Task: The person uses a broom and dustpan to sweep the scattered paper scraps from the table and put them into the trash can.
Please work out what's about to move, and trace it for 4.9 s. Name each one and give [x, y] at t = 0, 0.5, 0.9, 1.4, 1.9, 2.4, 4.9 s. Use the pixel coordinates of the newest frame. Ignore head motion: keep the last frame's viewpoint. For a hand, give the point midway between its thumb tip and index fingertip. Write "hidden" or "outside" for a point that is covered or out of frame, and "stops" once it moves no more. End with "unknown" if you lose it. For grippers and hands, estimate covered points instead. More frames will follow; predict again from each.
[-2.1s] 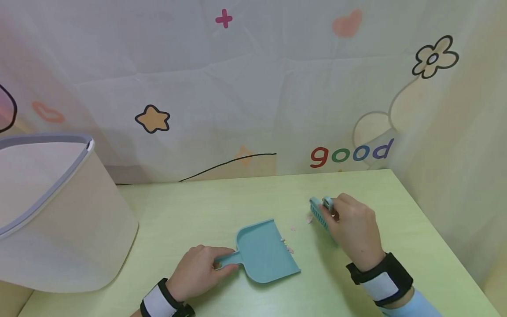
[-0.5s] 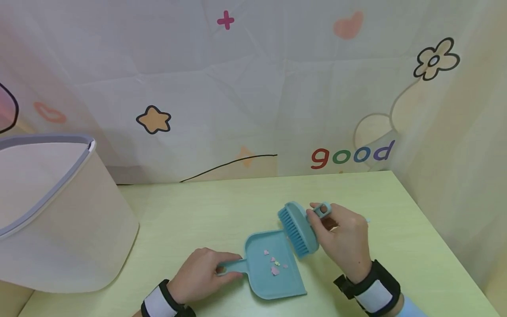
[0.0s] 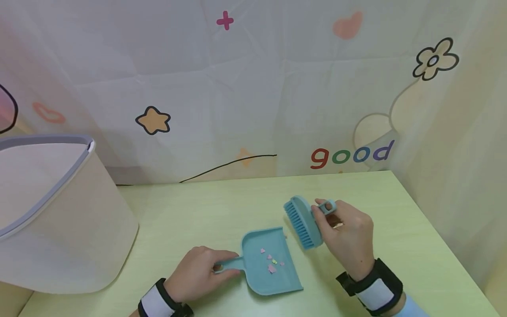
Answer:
light blue dustpan: [269, 262] [262, 253] [262, 253] [258, 246] [243, 223] [199, 191] hidden
light blue hand broom: [305, 221] [312, 237] [303, 240] [314, 235] [330, 236] [345, 254] [352, 258]
pile of pastel paper scraps: [272, 262] [265, 254] [264, 253] [260, 246] [247, 224] [207, 193] hidden
left hand: [246, 260] [240, 254] [239, 255] [236, 247] [222, 230] [178, 212] unknown
right hand: [313, 203] [309, 216] [308, 217] [317, 213] [334, 217] [347, 230] [356, 228]

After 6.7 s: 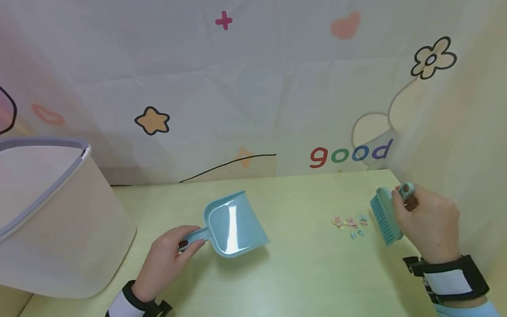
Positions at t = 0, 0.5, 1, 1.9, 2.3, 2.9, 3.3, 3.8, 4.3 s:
light blue dustpan: [233, 225] [245, 243] [246, 245] [250, 247] [251, 245] [252, 247] stops
light blue hand broom: [388, 214] [380, 221] [334, 216] [334, 196] [309, 225] [321, 214] [318, 214] [333, 227] [305, 230]
pile of pastel paper scraps: [350, 224] [350, 224] [325, 218] [307, 210] [307, 210] [309, 218] [302, 231] [302, 231] [291, 235]
left hand: [211, 232] [224, 244] [226, 246] [229, 250] [229, 251] [229, 252] [231, 255] [235, 256] [236, 254]
right hand: [391, 195] [375, 198] [332, 187] [341, 187] [326, 221] [330, 212] [327, 208] [330, 203] [303, 213]

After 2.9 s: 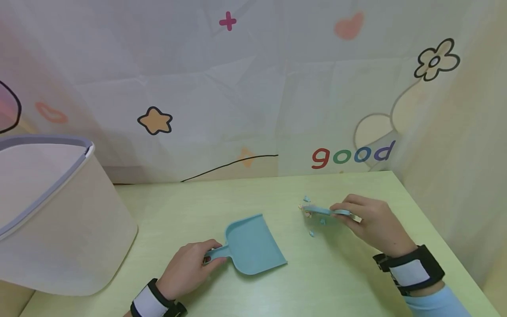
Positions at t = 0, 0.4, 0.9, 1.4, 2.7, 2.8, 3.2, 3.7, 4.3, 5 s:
light blue hand broom: [322, 214] [319, 214] [334, 227] [306, 230] [293, 227] [301, 221] [320, 206] [305, 227] [298, 216] [284, 234]
pile of pastel paper scraps: [311, 217] [303, 230] [303, 230] [291, 234] [263, 243] stops
right hand: [331, 211] [328, 208] [331, 203] [304, 212] [296, 210] [305, 203] [318, 195] [309, 207] [297, 210] [286, 217]

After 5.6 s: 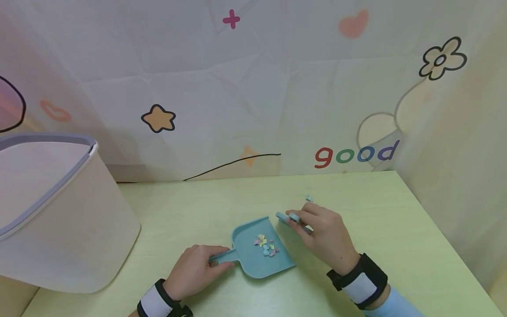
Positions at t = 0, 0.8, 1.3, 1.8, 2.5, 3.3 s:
light blue dustpan: [261, 248] [261, 248] [262, 250] [263, 251] [262, 248] [252, 239]
light blue hand broom: [294, 224] [300, 230] [298, 240] [301, 240] [334, 236] [344, 240]
pile of pastel paper scraps: [266, 246] [266, 246] [266, 246] [262, 250] [261, 248] [252, 238]
left hand: [240, 253] [239, 256] [240, 258] [241, 257] [239, 253] [231, 243]
right hand: [289, 217] [303, 206] [298, 221] [306, 208] [336, 210] [342, 213]

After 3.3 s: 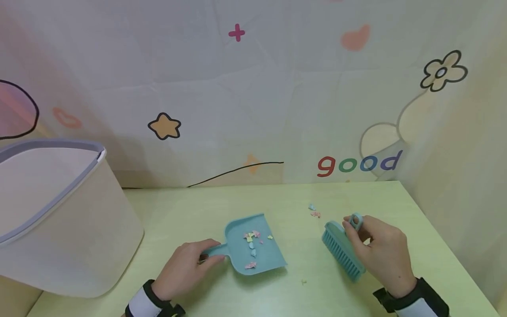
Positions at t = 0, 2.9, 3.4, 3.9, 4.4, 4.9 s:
light blue dustpan: [253, 245] hidden hidden [104, 159] [166, 193] [207, 218]
light blue hand broom: [345, 249] [344, 246] [279, 217] [236, 226] [263, 225] [306, 226]
right hand: [343, 222] [342, 217] [299, 191] [259, 199] [285, 200] [332, 203]

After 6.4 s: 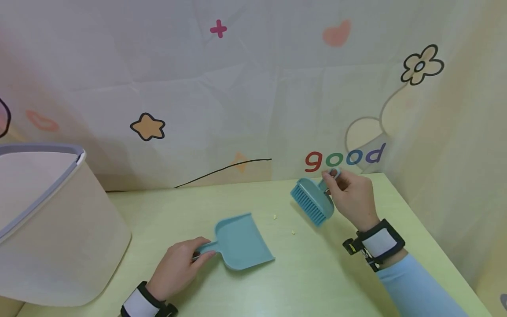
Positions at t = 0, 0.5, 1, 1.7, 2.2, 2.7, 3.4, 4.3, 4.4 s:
light blue dustpan: [242, 242] [248, 240] [250, 240] [254, 243] [259, 248] [263, 253] [264, 254] [261, 258] [261, 257]
light blue hand broom: [314, 201] [305, 195] [289, 218] [310, 200] [302, 218] [286, 237] [304, 234] [288, 251] [294, 245]
pile of pastel paper scraps: [302, 206] [302, 206] [299, 214] [293, 226] [293, 227] [280, 240] [262, 266] stops
left hand: [222, 244] [229, 244] [230, 245] [231, 251] [235, 260] [239, 265] [240, 266] [237, 269] [237, 269]
right hand: [322, 176] [306, 191] [308, 223] [318, 198] [301, 213] [288, 226] [303, 214] [295, 219] [300, 215]

